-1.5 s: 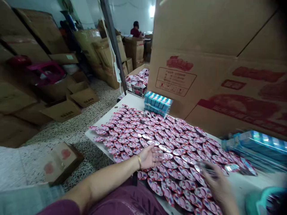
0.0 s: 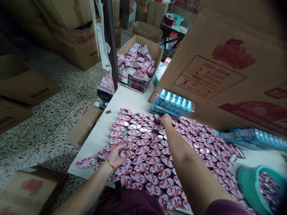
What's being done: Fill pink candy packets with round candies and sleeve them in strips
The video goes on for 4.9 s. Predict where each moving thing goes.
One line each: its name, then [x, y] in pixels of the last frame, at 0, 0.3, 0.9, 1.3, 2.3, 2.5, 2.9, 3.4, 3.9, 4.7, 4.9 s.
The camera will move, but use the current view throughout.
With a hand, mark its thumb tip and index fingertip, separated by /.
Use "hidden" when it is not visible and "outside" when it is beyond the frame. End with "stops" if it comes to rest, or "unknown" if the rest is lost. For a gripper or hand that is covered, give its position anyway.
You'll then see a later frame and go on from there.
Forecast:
handful of round candies: [123, 153] [128, 149] [136, 142] [136, 140] [132, 138] [129, 138] [128, 136] [128, 137] [126, 137] [119, 139] [119, 139]
left hand: [127, 145]/[126, 141] [134, 138]/[131, 135] [139, 133]/[138, 132] [138, 132]/[139, 131] [133, 132]/[134, 132] [131, 132]/[132, 131] [129, 130]/[130, 129] [128, 131]/[129, 131] [127, 130]/[128, 128] [121, 133]/[122, 132] [122, 132]/[122, 129]

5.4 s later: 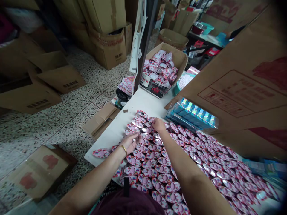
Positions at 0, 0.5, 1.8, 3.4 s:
handful of round candies: [134, 140] [133, 135] [123, 172] hidden
left hand: [138, 135]/[138, 133] [133, 127]/[136, 128] [128, 164]/[131, 167] outside
right hand: [154, 125]/[154, 123] [142, 129]/[141, 126] [123, 178]/[124, 164] outside

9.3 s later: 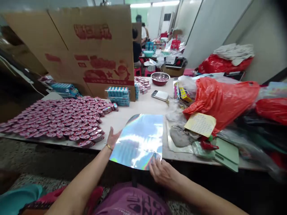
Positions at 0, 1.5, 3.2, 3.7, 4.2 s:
holographic foil sheet: [139, 141] [145, 137] [155, 121] [149, 126] [143, 130]
right hand: [156, 171]/[150, 165] [134, 116]/[133, 117] outside outside [184, 142]/[182, 141]

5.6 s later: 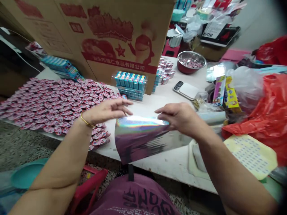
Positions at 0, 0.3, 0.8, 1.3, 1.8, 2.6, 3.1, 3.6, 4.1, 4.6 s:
holographic foil sheet: [148, 139] [153, 132] [151, 146] [150, 147] [150, 149] [151, 146] [157, 159] [159, 166] [151, 147] [153, 146]
left hand: [113, 103]/[118, 103] [118, 111]/[130, 116] [137, 125]/[137, 125] [138, 126]/[137, 124] [138, 126]/[138, 125] [137, 126]/[138, 125] [139, 132]/[142, 131] [139, 130]/[141, 131] [134, 122]/[134, 122] [149, 127]/[149, 122]
right hand: [165, 113]/[163, 110] [177, 119]/[176, 116] [162, 125]/[161, 124] [161, 124]/[163, 124] [146, 128]/[144, 124] [148, 128]/[146, 125] [152, 136]/[155, 133] [154, 134]/[161, 135] [173, 132]/[174, 127] [175, 170]/[180, 166]

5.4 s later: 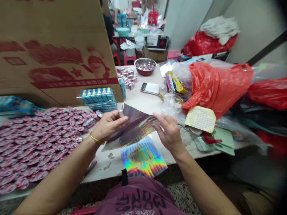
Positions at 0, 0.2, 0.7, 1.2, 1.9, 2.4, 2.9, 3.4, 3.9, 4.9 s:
holographic foil sheet: [130, 127] [132, 142] [117, 158] [124, 174] [139, 183] [147, 174] [137, 169] [141, 172] [116, 168] [117, 164]
left hand: [128, 118]/[125, 124] [116, 126]/[115, 113] [99, 135]/[102, 129] [93, 146]/[98, 138] [108, 151]/[112, 136] [119, 158]/[118, 153] [114, 149]/[109, 153] [127, 151]/[130, 148] [121, 144]/[117, 149] [116, 139]/[113, 144]
right hand: [155, 124]/[153, 113] [147, 121]/[142, 114] [129, 133]/[133, 128] [128, 146]/[137, 141] [129, 151]/[144, 149] [129, 154]/[144, 152] [142, 157]/[152, 140] [135, 157]/[148, 147] [145, 147]/[142, 130] [141, 129]/[141, 134]

